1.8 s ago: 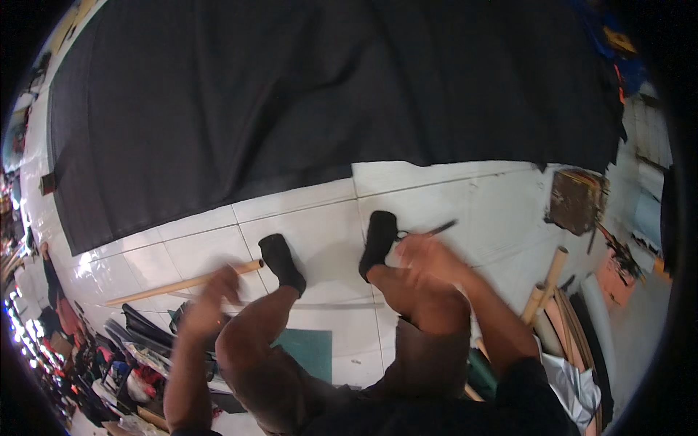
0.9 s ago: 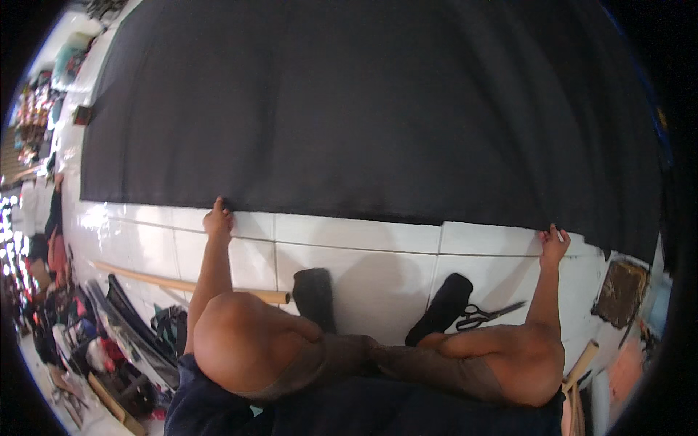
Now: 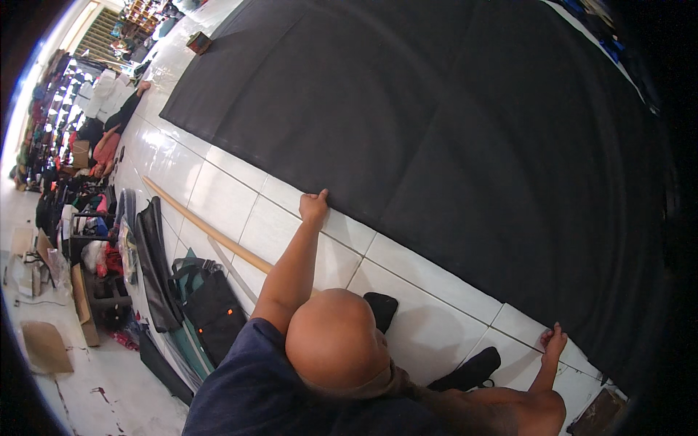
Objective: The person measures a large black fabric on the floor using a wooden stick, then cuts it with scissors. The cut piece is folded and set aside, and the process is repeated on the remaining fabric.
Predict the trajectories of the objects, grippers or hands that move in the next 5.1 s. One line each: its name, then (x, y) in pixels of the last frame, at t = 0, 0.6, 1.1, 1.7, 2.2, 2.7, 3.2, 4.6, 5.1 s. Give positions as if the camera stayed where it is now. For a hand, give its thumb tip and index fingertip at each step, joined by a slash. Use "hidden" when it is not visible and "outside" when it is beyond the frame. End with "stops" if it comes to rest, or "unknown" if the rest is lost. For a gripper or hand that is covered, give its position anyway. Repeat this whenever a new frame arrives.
large black fabric sheet: (425, 136) (500, 182) (505, 182) (470, 152) (430, 94) stops
long tan stick (cardboard tube): (216, 234) (216, 234) (216, 234) (216, 234) (216, 234) (234, 151) (321, 81) (233, 133) (367, 113)
left hand: (327, 191)/(316, 199) (315, 189)/(309, 196) (313, 185)/(309, 186) (308, 184)/(315, 184) (268, 237)/(248, 248) (337, 176)/(319, 184) (300, 186)/(288, 186) (310, 207)/(291, 204) (334, 181)/(308, 169)
right hand: (559, 322)/(555, 330) (557, 325)/(553, 334) (551, 330)/(549, 341) (530, 305)/(547, 287) (575, 299)/(582, 288) (384, 221)/(382, 185) (430, 189)/(437, 164) (287, 169)/(286, 151) (464, 207)/(467, 184)

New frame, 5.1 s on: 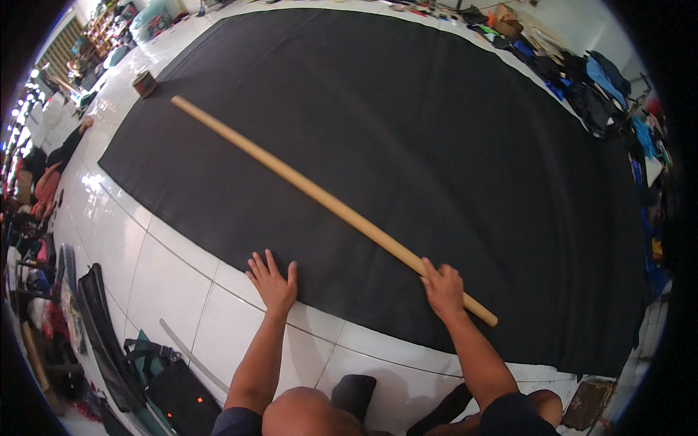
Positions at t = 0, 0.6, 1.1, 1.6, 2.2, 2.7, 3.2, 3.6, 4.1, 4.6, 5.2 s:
long tan stick (cardboard tube): (333, 204) (547, 192) (391, 234) (495, 131) (510, 182) (513, 196) (568, 236) (459, 208) (366, 307) (440, 169) (377, 98)
left hand: (291, 265)/(261, 252) (339, 288)/(314, 263) (393, 325)/(392, 292) (395, 331)/(396, 298) (391, 335)/(397, 310) (387, 353)/(397, 332) (382, 344)/(394, 322) (271, 276)/(259, 265) (275, 284)/(260, 273) (296, 191)/(275, 175) (310, 186)/(285, 173)
right hand: (424, 281)/(426, 260) (534, 284)/(543, 274) (432, 290)/(430, 274) (506, 203)/(511, 189) (511, 304)/(521, 290) (503, 333)/(514, 319) (540, 323)/(549, 315) (474, 255)/(484, 238) (441, 347)/(442, 328) (496, 264)/(501, 247) (455, 218)/(463, 199)

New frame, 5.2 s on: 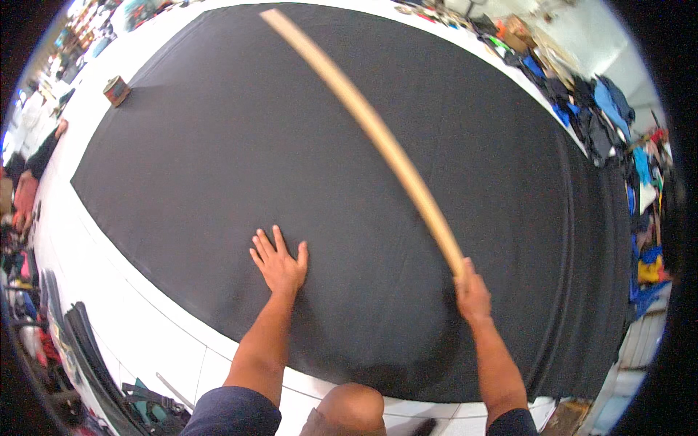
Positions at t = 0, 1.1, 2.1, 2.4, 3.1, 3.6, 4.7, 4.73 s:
long tan stick (cardboard tube): (387, 144) (285, 45) (293, 33) (293, 30) (375, 83) (515, 199) (314, 261) (301, 266)
left hand: (302, 243)/(272, 226) (274, 147)/(247, 140) (281, 158)/(254, 154) (275, 156)/(249, 150) (277, 257)/(255, 231) (237, 408)/(215, 392) (236, 386)/(234, 384) (232, 380)/(231, 377)
right hand: (457, 280)/(468, 259) (358, 95)/(357, 82) (374, 73)/(374, 63) (357, 79)/(358, 68) (435, 210)/(441, 193) (467, 315)/(481, 305) (392, 279)/(389, 260) (393, 292)/(390, 274)

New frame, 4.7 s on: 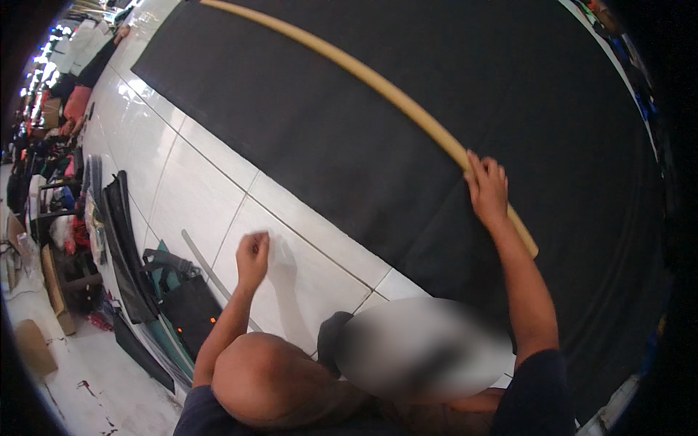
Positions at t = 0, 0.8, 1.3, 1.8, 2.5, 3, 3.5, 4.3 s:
large black fabric sheet: (436, 136) (436, 136) (525, 221) (563, 218) (599, 293) stops
long tan stick (cardboard tube): (387, 89) (253, 217) (316, 262) (316, 262) (261, 234) (202, 199) (234, 250) (234, 250)
black tailor's scissors: hidden hidden hidden hidden hidden hidden (464, 406) (472, 366)
left hand: (269, 239)/(268, 237) (251, 186)/(222, 178) (320, 182)/(316, 181) (304, 176)/(305, 179) (321, 255)/(293, 230) (237, 239)/(226, 229) (432, 262)/(450, 246) (484, 329)/(489, 324)
right hand: (470, 177)/(471, 154) (487, 309)/(487, 298) (518, 328)/(533, 316) (522, 329)/(535, 324) (503, 325)/(512, 318) (497, 375)/(501, 372) (442, 404)/(442, 404) (457, 390)/(451, 388)

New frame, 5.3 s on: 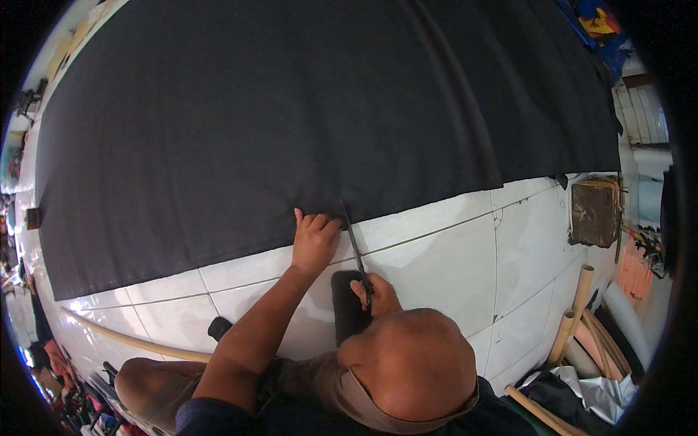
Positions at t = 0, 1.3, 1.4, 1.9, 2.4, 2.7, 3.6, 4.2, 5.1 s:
black tailor's scissors: (358, 256) (345, 210) (343, 208) (338, 184) (333, 159) (331, 154) (299, 45) (289, 16) (285, 5)
left hand: (336, 231)/(339, 222) (334, 257)/(336, 228) (333, 258)/(334, 227) (333, 261)/(334, 228) (343, 261)/(344, 221) (348, 264)/(349, 223) (347, 270)/(355, 238) (357, 244)/(346, 208) (307, 94)/(289, 79)
right hand: (354, 283)/(363, 293) (338, 237)/(346, 249) (336, 233)/(345, 246) (328, 206)/(344, 221) (325, 178)/(338, 200) (323, 172)/(337, 195) (288, 56)/(302, 77) (277, 23)/(289, 38) (275, 11)/(289, 25)

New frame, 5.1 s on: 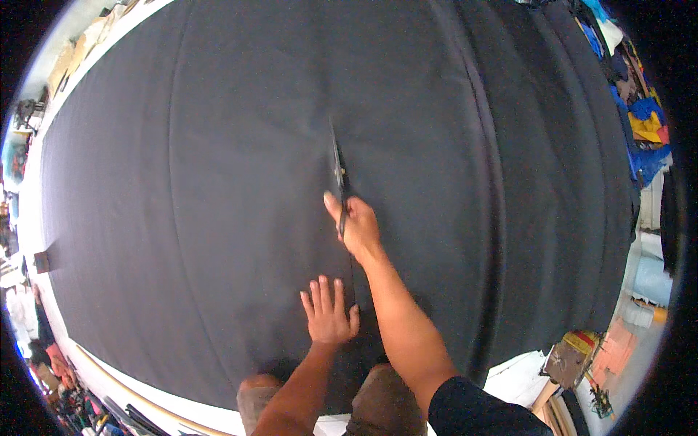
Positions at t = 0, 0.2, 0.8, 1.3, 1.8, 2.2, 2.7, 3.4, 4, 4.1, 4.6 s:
large black fabric sheet: (327, 196) (327, 196) (327, 196) (327, 196) (327, 196) (327, 196) (327, 196) (327, 196) (327, 196) (346, 294) (589, 209)
black tailor's scissors: (339, 174) (334, 104) (331, 78) outside outside (393, 18) (451, 243) (477, 389) outside stops
left hand: (353, 309)/(335, 283) (354, 308)/(337, 283) (295, 100)/(271, 81) unknown
right hand: (326, 197)/(343, 219) (318, 128)/(335, 153) (321, 133)/(335, 156) (306, 26)/(318, 49) outside (381, 62)/(394, 68) (424, 265)/(458, 258) (442, 366)/(456, 362) (394, 404)/(402, 396) (387, 391)/(399, 379) (556, 369)/(539, 361)

